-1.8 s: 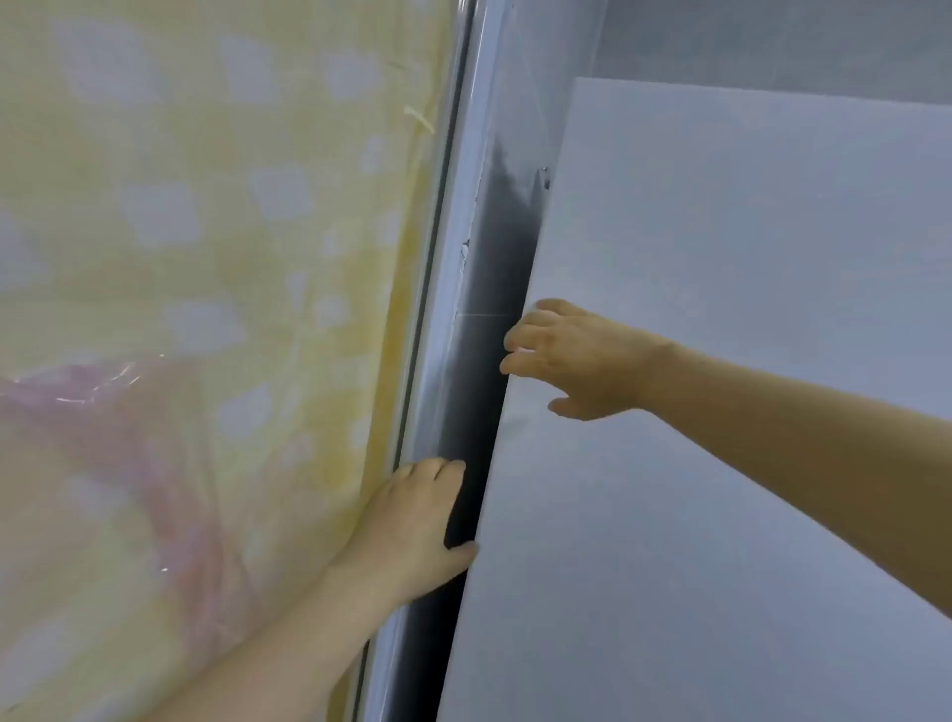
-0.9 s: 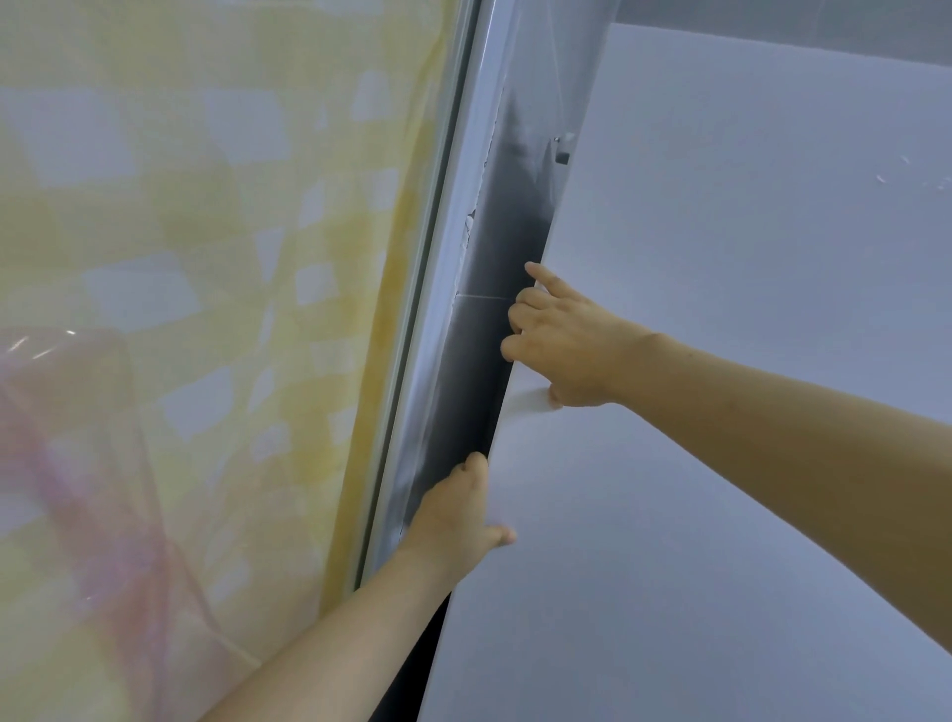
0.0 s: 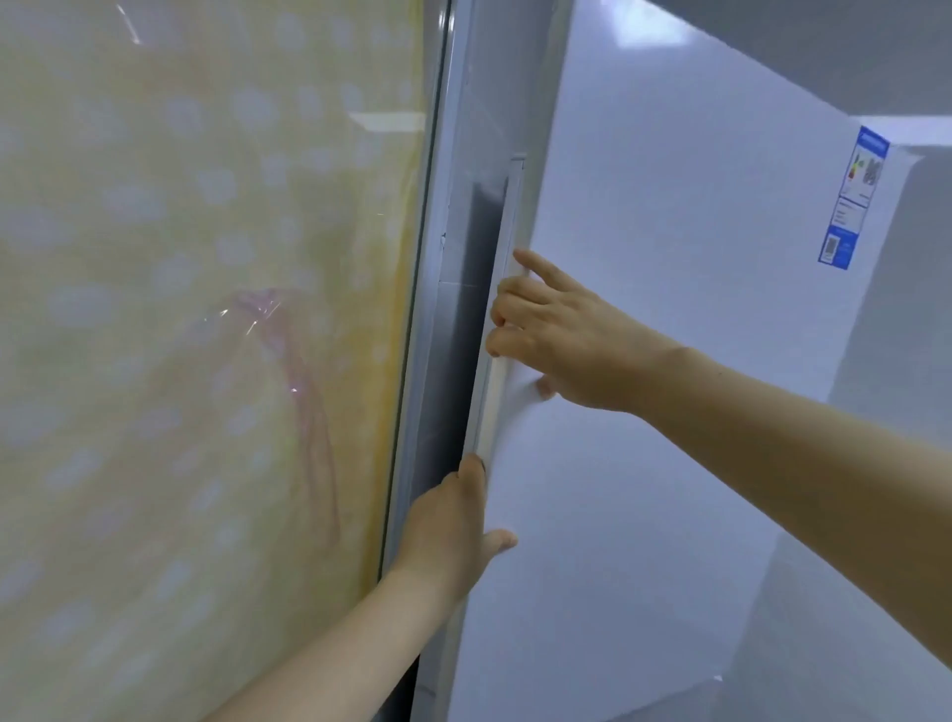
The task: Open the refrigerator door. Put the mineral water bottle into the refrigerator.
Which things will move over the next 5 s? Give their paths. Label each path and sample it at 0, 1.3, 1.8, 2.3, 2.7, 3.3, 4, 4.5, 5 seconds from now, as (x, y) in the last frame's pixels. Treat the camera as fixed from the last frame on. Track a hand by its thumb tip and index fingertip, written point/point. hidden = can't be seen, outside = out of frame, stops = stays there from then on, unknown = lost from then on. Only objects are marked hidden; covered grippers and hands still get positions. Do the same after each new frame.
white refrigerator door: (669, 372) outside outside outside outside outside outside hidden hidden
left hand: (520, 525)/(484, 491) outside outside outside outside outside unknown
right hand: (544, 359)/(512, 346) outside outside outside outside outside unknown

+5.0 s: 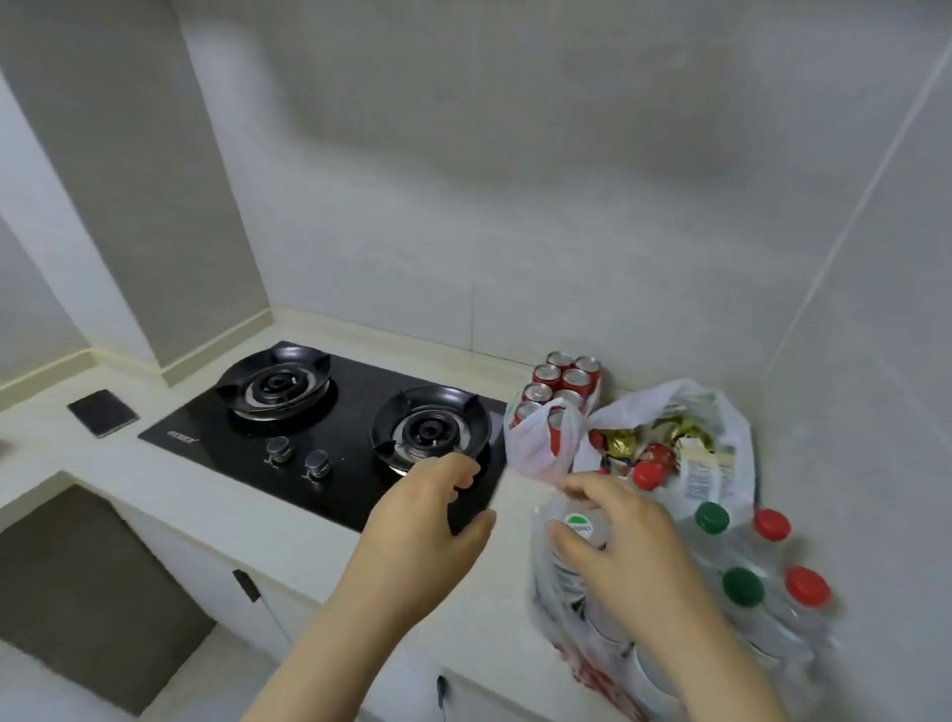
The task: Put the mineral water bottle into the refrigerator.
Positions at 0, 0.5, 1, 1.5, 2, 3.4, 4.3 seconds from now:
white-capped water bottle with green label: (573, 566) (573, 566) (573, 566) (573, 570) (573, 558) outside hidden
green-capped water bottle: (654, 677) (654, 677) (654, 677) (667, 661) (690, 648) outside hidden
left hand: (494, 505)/(484, 459) (588, 505)/(587, 467) (599, 550)/(600, 501) (602, 557)/(592, 543) (605, 521)/(594, 527) unknown
right hand: (548, 521)/(550, 476) (644, 550)/(656, 508) (660, 613)/(679, 568) (657, 620)/(669, 606) (698, 575)/(697, 601) outside unknown

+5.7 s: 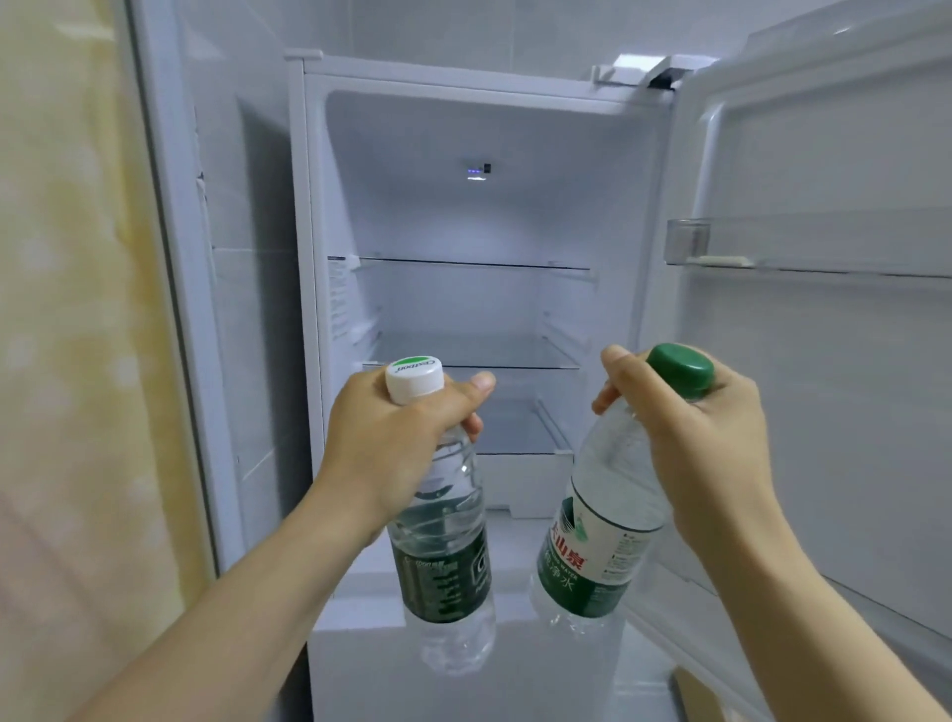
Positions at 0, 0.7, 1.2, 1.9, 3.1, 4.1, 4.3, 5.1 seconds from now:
white-capped water bottle with green label: (439, 529) (444, 434) (434, 400) (457, 396) stops
green-capped water bottle: (613, 499) (545, 425) (506, 407) (521, 412) (522, 406) (529, 394) stops
left hand: (487, 370)/(473, 421) (466, 354)/(456, 377) (459, 342)/(449, 360) (476, 344)/(461, 364) (480, 349)/(464, 367) (483, 353)/(465, 370) (485, 356)/(469, 370) (474, 415)/(460, 400)
right hand: (614, 347)/(615, 398) (544, 350)/(547, 379) (516, 355)/(523, 381) (531, 368)/(538, 391) (521, 429)/(546, 410) (538, 419)/(551, 398) (533, 419)/(552, 399) (451, 340)/(452, 323)

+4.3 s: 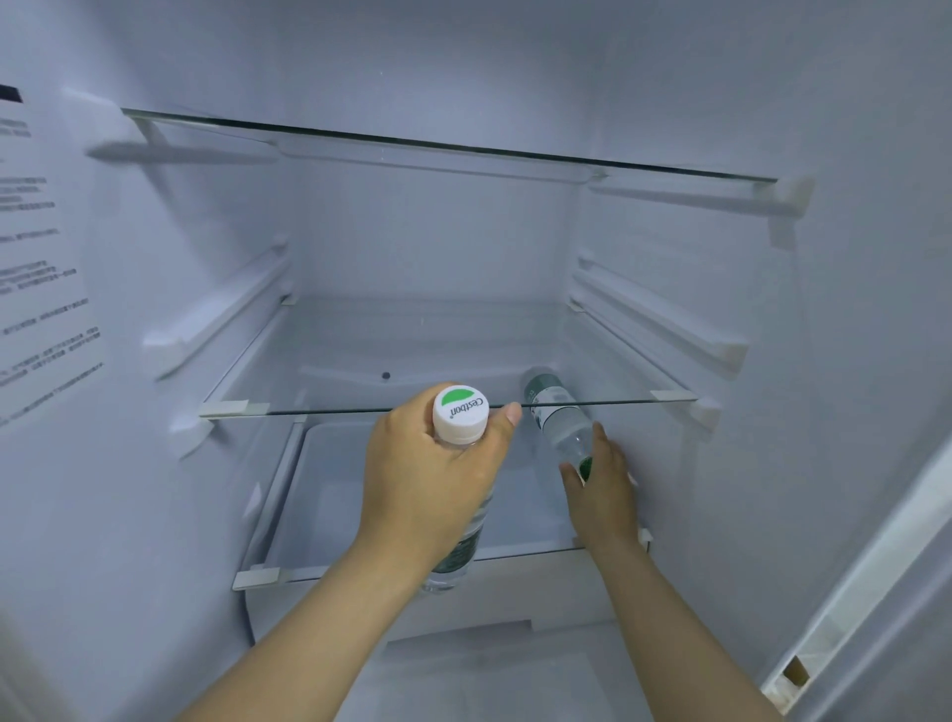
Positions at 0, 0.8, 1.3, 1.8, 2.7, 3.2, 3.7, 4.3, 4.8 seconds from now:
white-capped water bottle with green label: (458, 506) (446, 474) (511, 482) (536, 514) (522, 425) (522, 421) (522, 430) (522, 430) hidden
left hand: (518, 403)/(475, 433) (483, 519)/(451, 480) (512, 553)/(487, 483) (489, 512)/(487, 436) (472, 500)/(464, 480) (474, 497)/(465, 479) (474, 494)/(468, 464) (765, 558)/(785, 491) unknown
right hand: (569, 461)/(600, 423) (436, 380)/(435, 325) (555, 429)/(567, 401) (579, 563)/(597, 546) (541, 463)/(560, 457) (536, 457)/(557, 453) (553, 476)/(575, 463) outside unknown

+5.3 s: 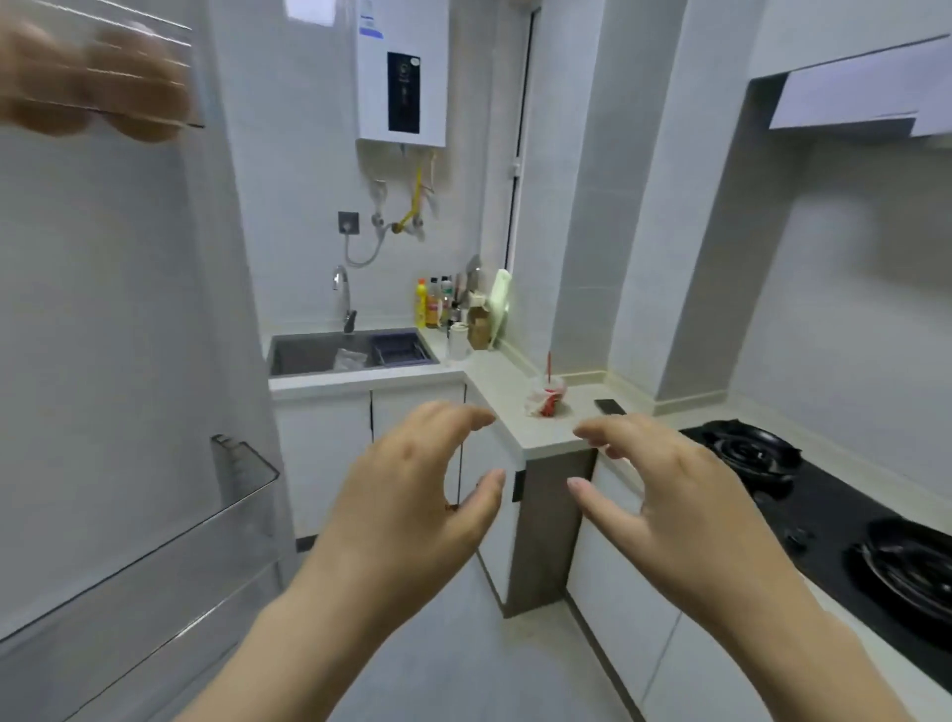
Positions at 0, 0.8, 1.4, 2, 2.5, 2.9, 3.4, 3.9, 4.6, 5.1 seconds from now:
left hand: (510, 465)/(507, 402) (899, 530)/(921, 496) outside outside outside outside outside outside outside outside
right hand: (567, 485)/(568, 433) outside outside outside outside outside outside outside outside outside

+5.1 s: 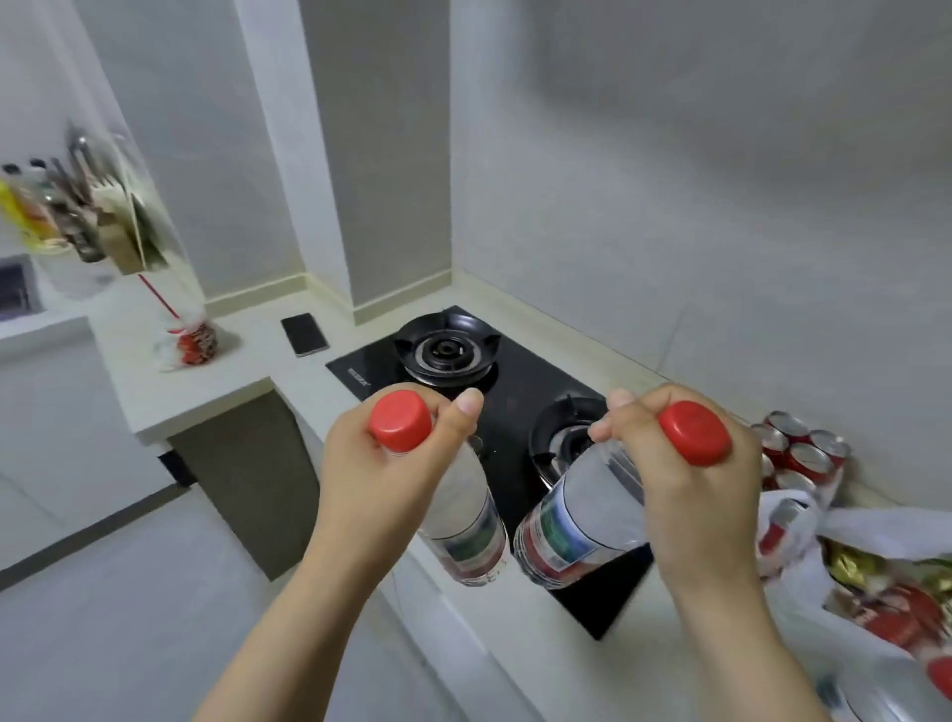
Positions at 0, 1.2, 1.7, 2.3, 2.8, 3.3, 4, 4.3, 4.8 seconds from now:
red-capped water bottle: (451, 502) outside hidden hidden hidden hidden hidden hidden hidden
red-capped water bottle: (598, 509) outside hidden hidden hidden hidden hidden hidden hidden
left hand: (475, 393)/(462, 428) outside unknown
right hand: (617, 395)/(606, 441) outside unknown

